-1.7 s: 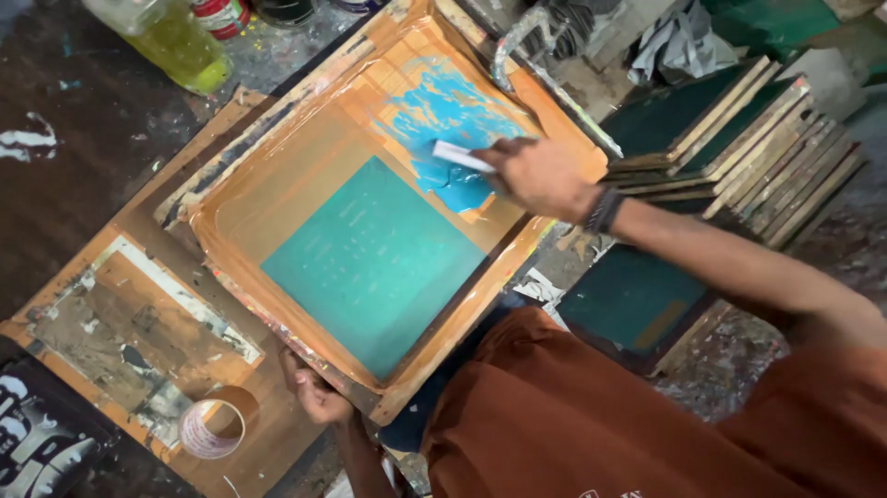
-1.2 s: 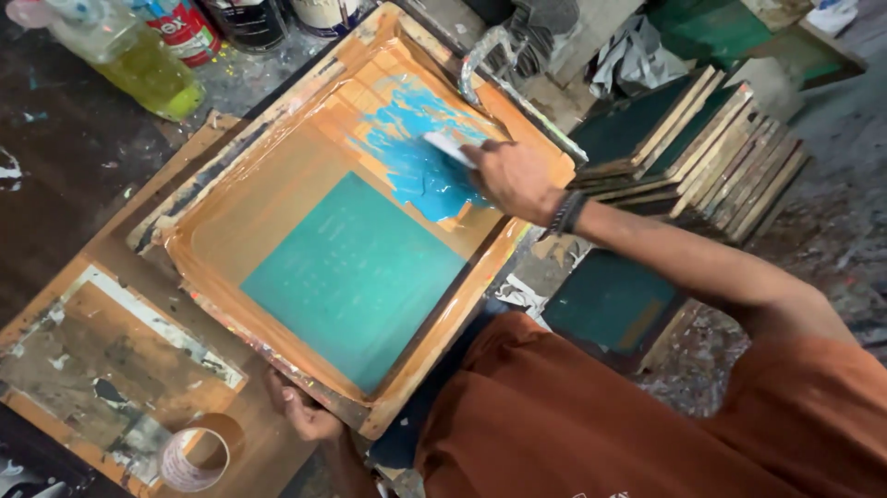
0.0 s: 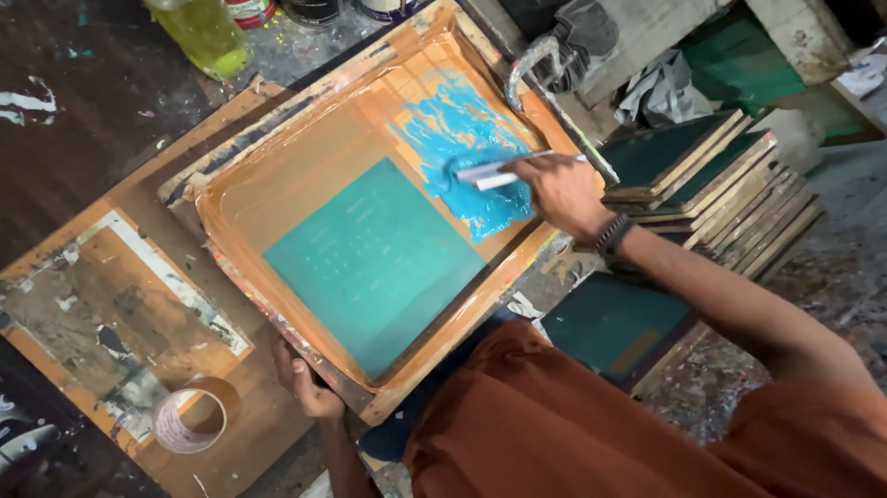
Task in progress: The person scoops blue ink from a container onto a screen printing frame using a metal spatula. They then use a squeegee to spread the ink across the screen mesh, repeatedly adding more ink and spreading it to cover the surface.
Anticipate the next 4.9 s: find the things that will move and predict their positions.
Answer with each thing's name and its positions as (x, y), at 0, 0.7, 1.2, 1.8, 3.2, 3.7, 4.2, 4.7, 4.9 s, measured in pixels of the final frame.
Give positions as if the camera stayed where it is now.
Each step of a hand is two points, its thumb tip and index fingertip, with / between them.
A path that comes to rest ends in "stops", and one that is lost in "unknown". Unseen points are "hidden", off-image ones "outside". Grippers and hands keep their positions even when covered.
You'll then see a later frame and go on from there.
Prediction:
small metal squeegee: (502, 170) (504, 163) (469, 165) (492, 144) (487, 171) (532, 201) (496, 128) (503, 114) (460, 141)
right hand: (535, 183)/(506, 167) (523, 180)/(511, 156) (506, 170)/(467, 174) (511, 159)/(501, 137) (517, 180)/(495, 160) (556, 216)/(529, 200) (515, 148)/(503, 126) (515, 135)/(519, 128) (494, 141)/(467, 128)

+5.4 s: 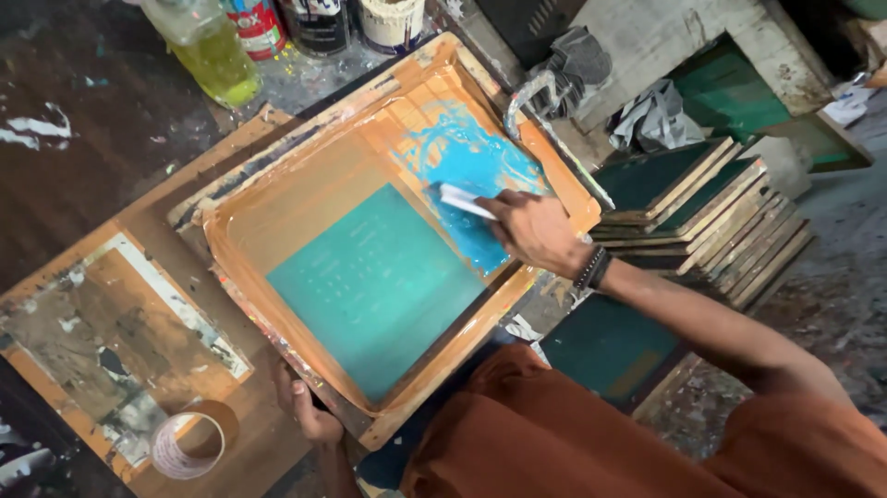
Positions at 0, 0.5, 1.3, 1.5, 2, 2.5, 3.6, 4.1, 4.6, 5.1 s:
small metal squeegee: (471, 203) (482, 217) (502, 159) (472, 170) (464, 188) (522, 241) (495, 149) (496, 199) (479, 191) (483, 173)
right hand: (500, 221)/(484, 196) (512, 224)/(490, 208) (514, 180)/(511, 163) (487, 189)/(485, 172) (485, 205)/(484, 191) (549, 249)/(517, 238) (507, 168)/(508, 159) (515, 217)/(497, 192) (513, 196)/(481, 185) (498, 192)/(492, 173)

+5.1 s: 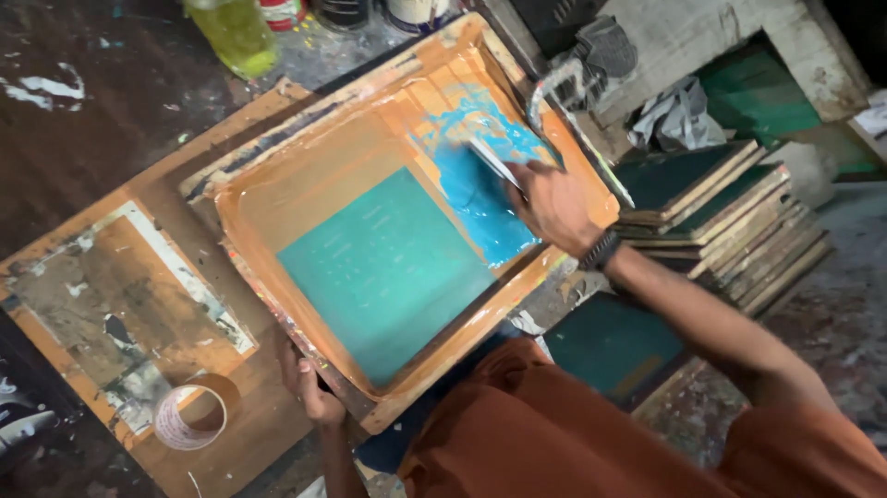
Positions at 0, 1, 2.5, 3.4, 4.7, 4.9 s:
small metal squeegee: (496, 165) (523, 219) (494, 140) (499, 166) (499, 213) (499, 164)
right hand: (510, 185)/(506, 165) (561, 231)/(524, 217) (510, 166)/(514, 157) (528, 174)/(520, 158) (520, 226)/(512, 207) (519, 187)/(517, 170)

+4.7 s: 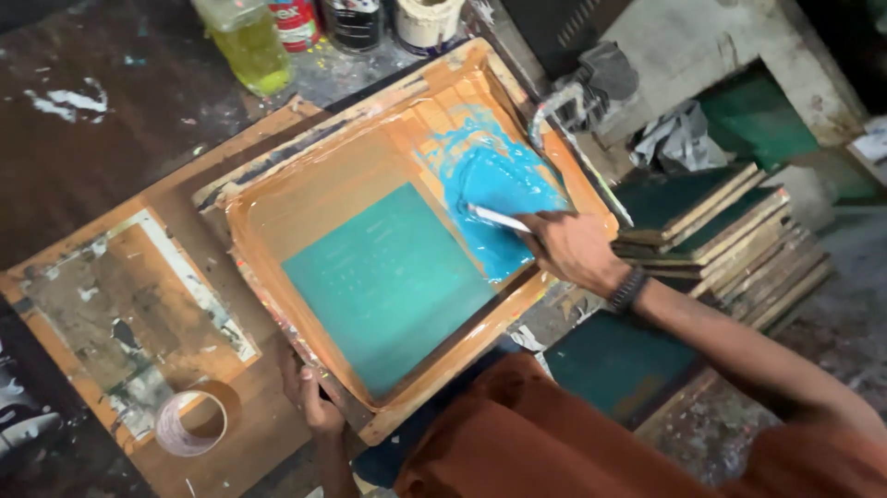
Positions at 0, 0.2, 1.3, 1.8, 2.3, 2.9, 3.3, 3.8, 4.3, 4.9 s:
small metal squeegee: (502, 220) (502, 173) (531, 173) (542, 183) (547, 166) (563, 157) (563, 156) (542, 151) (522, 132) (523, 133)
clear bottle of yellow liquid: (245, 40) (245, 40) (245, 40) (236, 40) (296, 112) (394, 165) (421, 142) (418, 144) (438, 145) (442, 150)
left hand: (307, 370)/(305, 337) (304, 369)/(307, 338) (286, 320)/(279, 319) (276, 57)/(178, 4) (317, 140)/(291, 47) (401, 203)/(435, 139) (423, 148)/(470, 123) (419, 152)/(463, 129) (439, 155)/(479, 129) (441, 154)/(475, 133)
right hand: (522, 233)/(515, 215) (522, 195)/(520, 179) (545, 194)/(538, 176) (557, 193)/(557, 188) (563, 185)/(555, 172) (577, 180)/(571, 155) (575, 180)/(570, 156) (554, 176)/(550, 159) (532, 154)/(531, 139) (531, 154)/(528, 141)

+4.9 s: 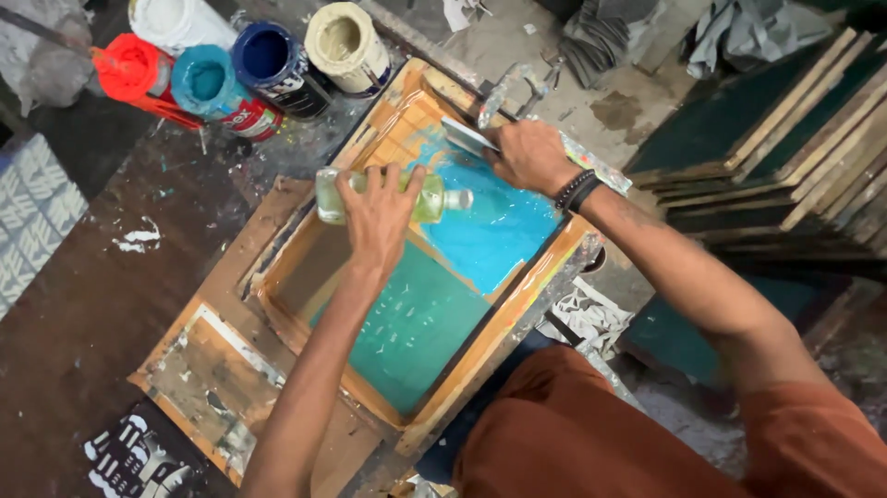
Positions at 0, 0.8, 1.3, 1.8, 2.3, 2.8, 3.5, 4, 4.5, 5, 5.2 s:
small metal squeegee: (471, 138) (467, 138) (440, 172) (440, 169) (436, 180) (441, 193) (428, 205) (425, 169) (422, 181) (431, 199) (450, 208)
wooden screen printing frame with green mesh: (421, 257) (421, 257) (421, 257) (421, 257) (421, 257) (421, 257) (399, 250) (396, 256) stops
clear bottle of yellow liquid: (389, 198) (308, 200) (146, 175) (170, 165) (134, 199) stops
left hand: (395, 198)/(417, 165) (361, 223)/(332, 189) (206, 184)/(133, 169) (229, 175)/(153, 163) (246, 333)/(210, 329) (332, 396)/(298, 390) (320, 401)/(326, 375) (326, 398)/(341, 380) (331, 401)/(336, 382) stops
right hand: (487, 156)/(482, 142) (482, 154)/(486, 142) (457, 190)/(450, 170) (458, 184)/(459, 170) (465, 194)/(446, 175) (466, 207)/(451, 187) (459, 215)/(444, 198) (449, 184)/(446, 170) (441, 193)/(437, 180) (465, 183)/(431, 184) (478, 206)/(452, 202)

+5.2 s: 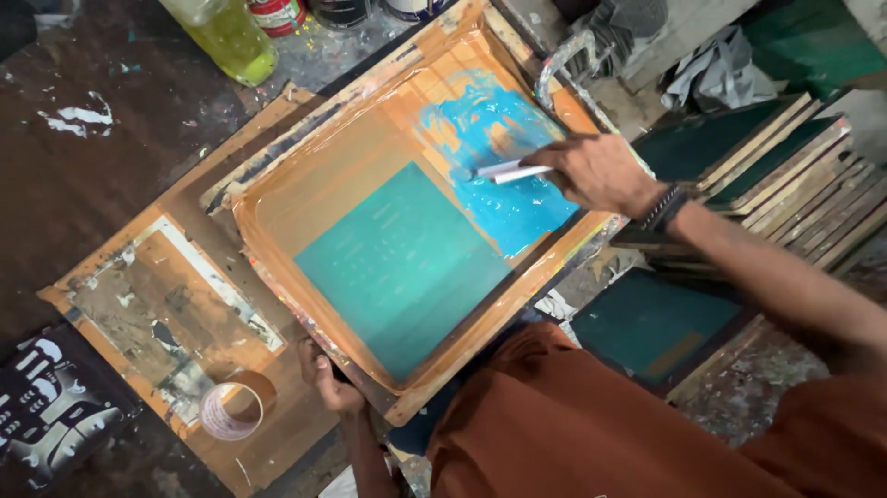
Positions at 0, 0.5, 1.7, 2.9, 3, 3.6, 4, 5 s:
small metal squeegee: (516, 170) (518, 87) (486, 153) (511, 166) (522, 202) (527, 103) (500, 180) (479, 85)
right hand: (548, 175)/(520, 164) (530, 117)/(541, 118) (519, 146)/(487, 142) (539, 177)/(529, 161) (561, 199)/(540, 186) (545, 126)/(551, 116) (531, 196)/(519, 179) (498, 106)/(502, 99)

